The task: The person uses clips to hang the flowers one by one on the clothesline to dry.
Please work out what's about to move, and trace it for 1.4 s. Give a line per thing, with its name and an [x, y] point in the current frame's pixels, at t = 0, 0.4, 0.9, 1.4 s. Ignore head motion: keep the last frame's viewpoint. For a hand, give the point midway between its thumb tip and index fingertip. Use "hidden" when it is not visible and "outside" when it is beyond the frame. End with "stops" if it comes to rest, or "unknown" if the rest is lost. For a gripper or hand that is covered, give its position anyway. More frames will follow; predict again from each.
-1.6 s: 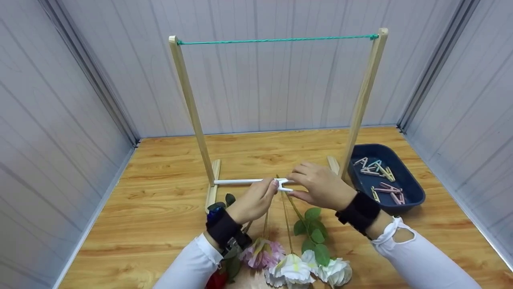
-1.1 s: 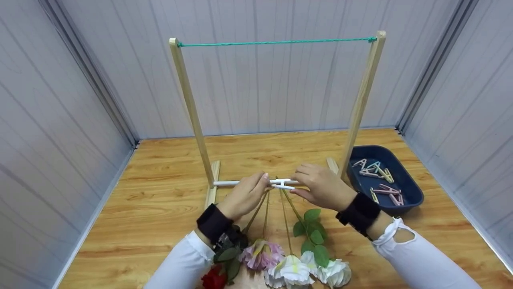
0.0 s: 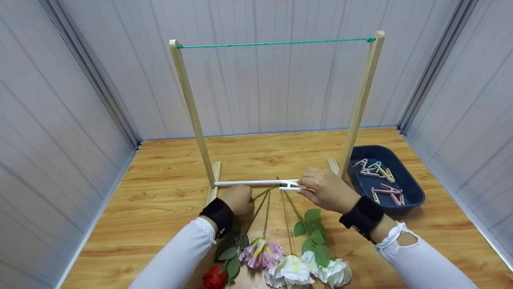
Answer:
white clip: [290, 185] [292, 185] [293, 178] [292, 166]
left hand: [245, 201] [243, 204] [237, 203] [243, 181]
right hand: [295, 188] [297, 187] [299, 182] [298, 170]

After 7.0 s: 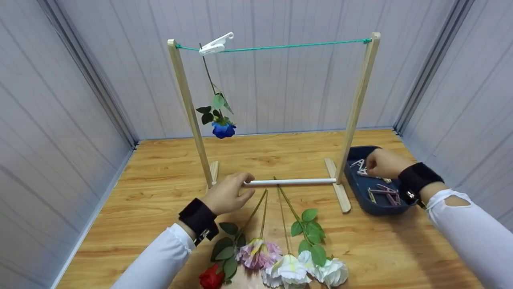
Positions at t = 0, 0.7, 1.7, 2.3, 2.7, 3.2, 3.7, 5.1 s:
pink clip: [384, 190] hidden [358, 168] [322, 174] [310, 181] [290, 187] stops
left hand: [252, 184] [249, 189] [256, 189] [266, 181] [278, 189] [286, 191] [281, 189] [245, 209]
right hand: [367, 173] [366, 180] [354, 169] [319, 172] [311, 180] [292, 186] [287, 190] [296, 195]

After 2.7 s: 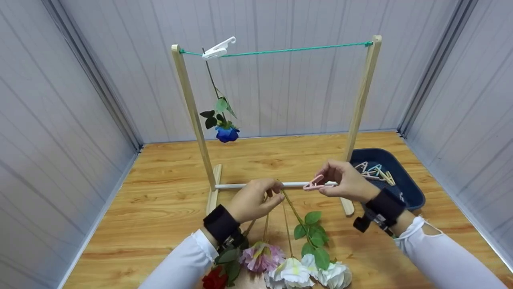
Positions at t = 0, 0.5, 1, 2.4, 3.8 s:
pink clip: [315, 184] [295, 190] [292, 190] [295, 192] [305, 163]
red rose: [229, 258] [229, 258] [229, 258] [234, 248] [250, 196]
left hand: [282, 193] [290, 194] [286, 192] [250, 214] [261, 160]
right hand: [316, 183] [297, 189] [291, 193] [301, 199] [309, 170]

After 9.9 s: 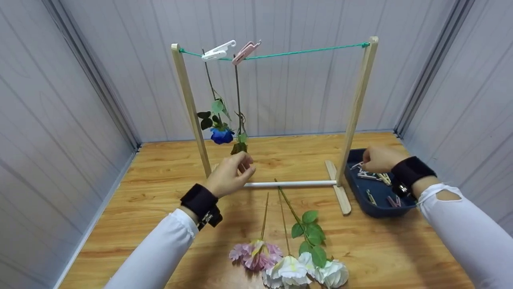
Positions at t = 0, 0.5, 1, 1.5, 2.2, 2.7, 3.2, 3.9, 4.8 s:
yellow clip: [370, 197] [370, 197] [370, 197] [378, 198] [358, 180] [323, 183] [294, 188] stops
left hand: [252, 166] [254, 182] [253, 193] [252, 193] [257, 189] [270, 189] [287, 191] [284, 191] [272, 186]
right hand: [363, 168] [369, 187] [369, 191] [373, 183] [365, 165] [330, 176] [306, 181] [293, 186] [295, 192]

